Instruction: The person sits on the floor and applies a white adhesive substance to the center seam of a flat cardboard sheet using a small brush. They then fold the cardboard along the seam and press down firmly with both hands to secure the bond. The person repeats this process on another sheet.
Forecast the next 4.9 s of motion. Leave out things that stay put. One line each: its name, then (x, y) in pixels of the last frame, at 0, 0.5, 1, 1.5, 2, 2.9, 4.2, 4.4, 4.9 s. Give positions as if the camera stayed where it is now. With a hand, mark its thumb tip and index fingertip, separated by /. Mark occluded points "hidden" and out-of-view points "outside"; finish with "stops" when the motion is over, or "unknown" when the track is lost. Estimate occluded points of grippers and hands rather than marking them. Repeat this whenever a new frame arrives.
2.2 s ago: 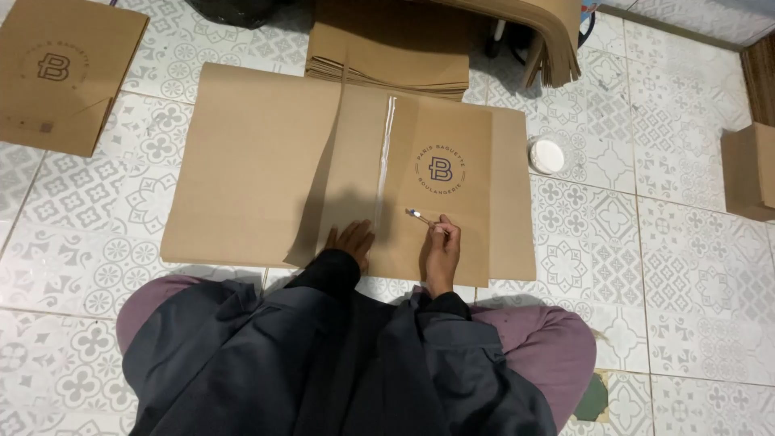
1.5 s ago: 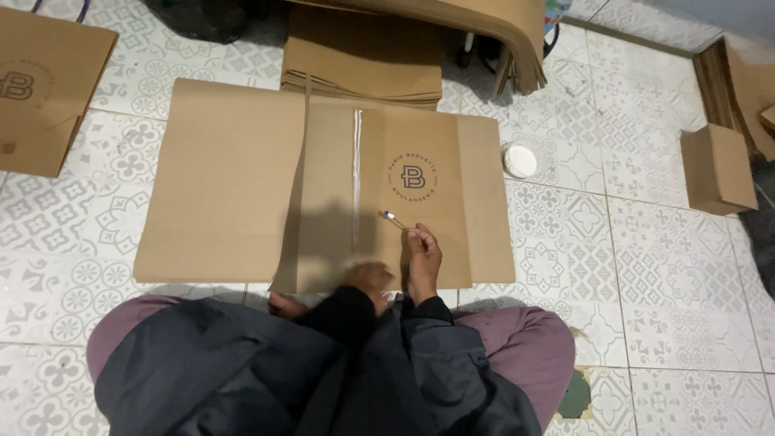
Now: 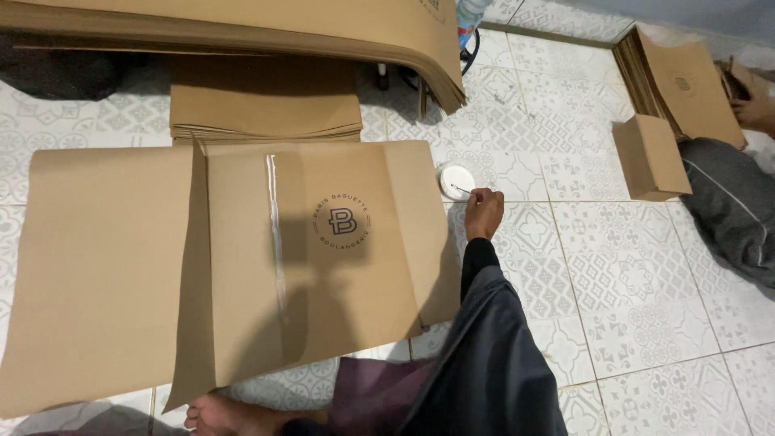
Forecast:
small glue brush: (465, 190) (470, 185) (470, 197) (312, 288) (286, 271) (289, 304) (286, 315) (289, 335) (264, 342)
right hand: (474, 196)/(475, 194) (481, 192)/(480, 194) (488, 196)/(482, 193) (337, 286)/(333, 285) (307, 270)/(306, 270) (312, 297)/(308, 296) (302, 310)/(298, 308) (305, 331)/(301, 330) (283, 330)/(277, 334)

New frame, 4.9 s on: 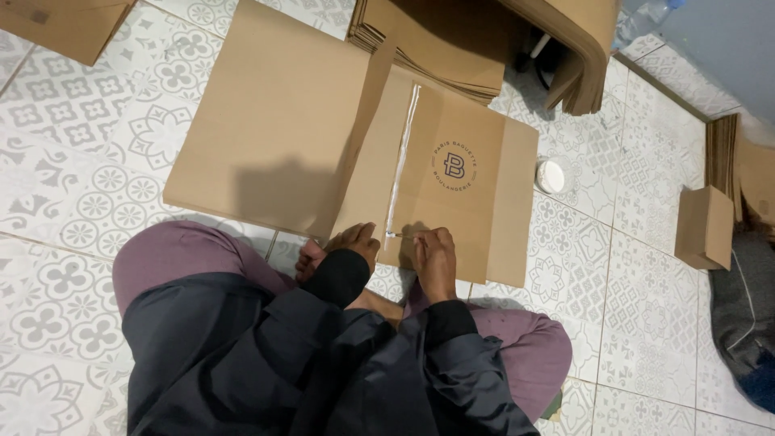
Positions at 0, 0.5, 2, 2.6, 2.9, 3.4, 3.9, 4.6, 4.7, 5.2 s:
small glue brush: (403, 236) (400, 261) (405, 214) (407, 202) (409, 209) (413, 172) (445, 191) (554, 192) (554, 190) (563, 191)
left hand: (372, 252)/(370, 242) (373, 253)/(371, 246) (378, 256)/(373, 247) (375, 251)/(373, 247) (374, 250)/(372, 248) (373, 250)/(373, 246) (403, 254)/(417, 240) (344, 169)/(349, 169) (346, 170)/(352, 170) (362, 191)/(353, 182)
right hand: (424, 232)/(416, 234) (413, 267)/(411, 264) (417, 218)/(414, 215) (416, 214)/(413, 212) (426, 210)/(422, 213) (420, 180)/(421, 182) (460, 200)/(461, 195) (562, 200)/(563, 199) (561, 198)/(563, 197) (500, 238)/(498, 239)

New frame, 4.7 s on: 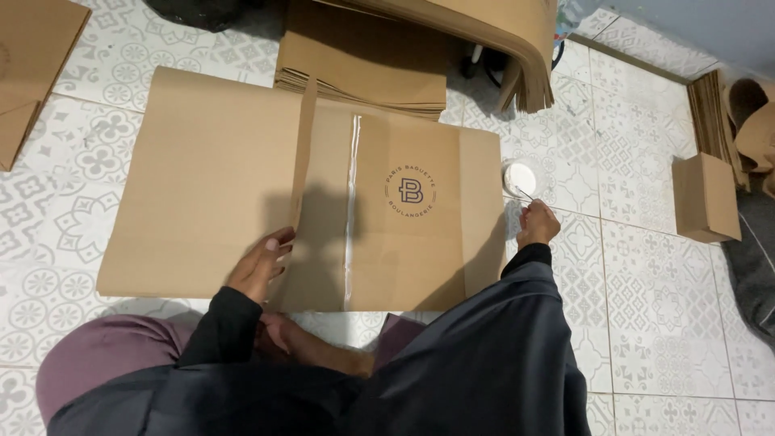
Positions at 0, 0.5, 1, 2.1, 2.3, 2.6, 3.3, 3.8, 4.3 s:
brown paper bag sheet with B logo: (377, 208) (378, 213) (378, 225) (388, 211) (387, 208) (388, 207) (390, 201) stops
left hand: (272, 236)/(289, 230) (303, 249)/(300, 236) (417, 320)/(414, 304) (333, 256)/(318, 228) (342, 267)/(326, 234) (343, 271)/(327, 235) (342, 190)/(326, 161) (331, 170)/(319, 146) (336, 138)/(331, 113)
right hand: (534, 203)/(537, 201) (474, 259)/(473, 260) (450, 222)/(445, 213) (379, 291)/(375, 272) (378, 291)/(375, 272) (361, 279)/(362, 259) (333, 273)/(343, 243) (340, 193)/(348, 171) (337, 170)/(343, 147)

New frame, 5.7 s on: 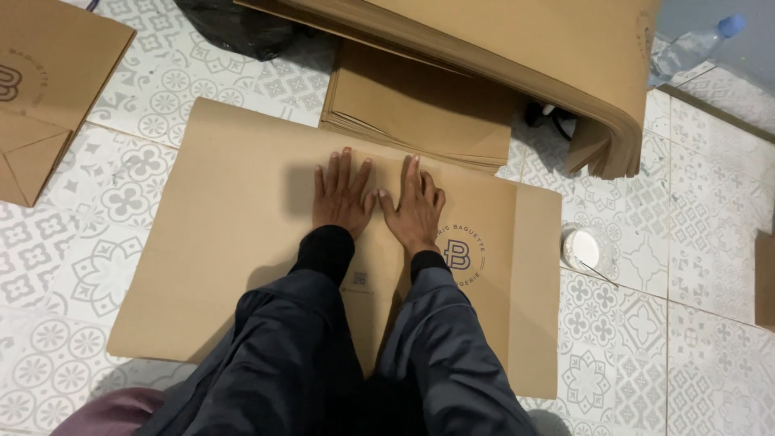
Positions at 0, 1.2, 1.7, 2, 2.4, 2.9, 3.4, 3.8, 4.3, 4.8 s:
left hand: (375, 191)/(369, 160) (390, 196)/(394, 170) (395, 200)/(398, 173) (396, 199)/(398, 172) (396, 198)/(399, 170) (397, 197)/(398, 170) (397, 197)/(397, 169) (410, 205)/(398, 171) (411, 204)/(398, 170) (405, 206)/(398, 170)
right hand: (381, 192)/(417, 156) (394, 193)/(427, 162) (402, 198)/(431, 162) (402, 198)/(418, 164) (401, 200)/(401, 175) (405, 190)/(404, 166) (402, 258)/(395, 231) (447, 201)/(467, 181) (469, 202)/(496, 188) (411, 181)/(423, 158)

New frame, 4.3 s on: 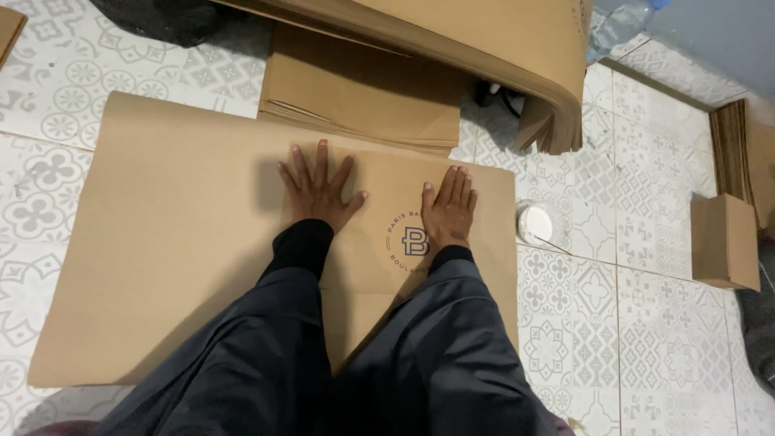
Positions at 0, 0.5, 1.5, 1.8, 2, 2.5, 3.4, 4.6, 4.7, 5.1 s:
right hand: (425, 186)/(451, 171) (363, 169)/(375, 144) (370, 181)/(377, 154) (417, 184)/(430, 165) (436, 185)/(455, 170) (436, 186)/(457, 170) (436, 184)/(460, 172) (442, 234)/(460, 214) (449, 242)/(464, 222) (467, 276)/(489, 254)

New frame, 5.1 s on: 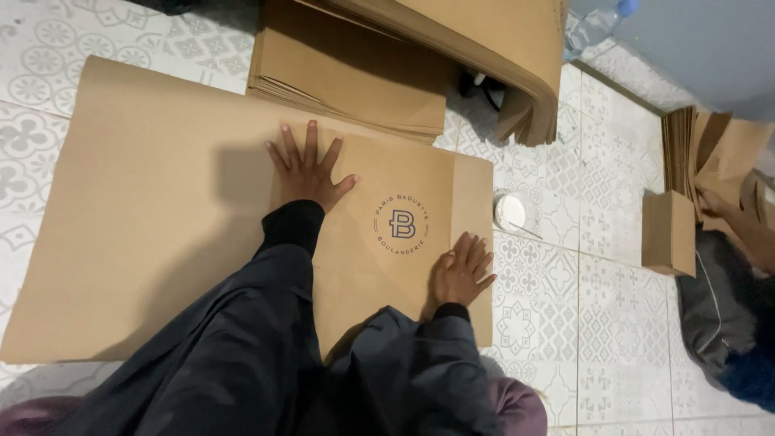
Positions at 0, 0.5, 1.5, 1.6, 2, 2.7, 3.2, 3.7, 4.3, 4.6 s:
left hand: (360, 177)/(340, 140) (362, 173)/(343, 139) (362, 176)/(345, 139) (364, 175)/(345, 138) (354, 228)/(346, 194) (331, 308)/(318, 267) (333, 300)/(335, 272) (352, 246)/(350, 214) (364, 167)/(361, 131) (366, 158)/(358, 124)
right hand: (448, 254)/(468, 234) (415, 224)/(438, 210) (427, 281)/(455, 269) (439, 290)/(469, 282) (446, 292)/(471, 286) (434, 318)/(452, 309) (336, 340)/(338, 310) (329, 336)/(336, 303) (336, 332)/(336, 307) (333, 343)/(335, 303)

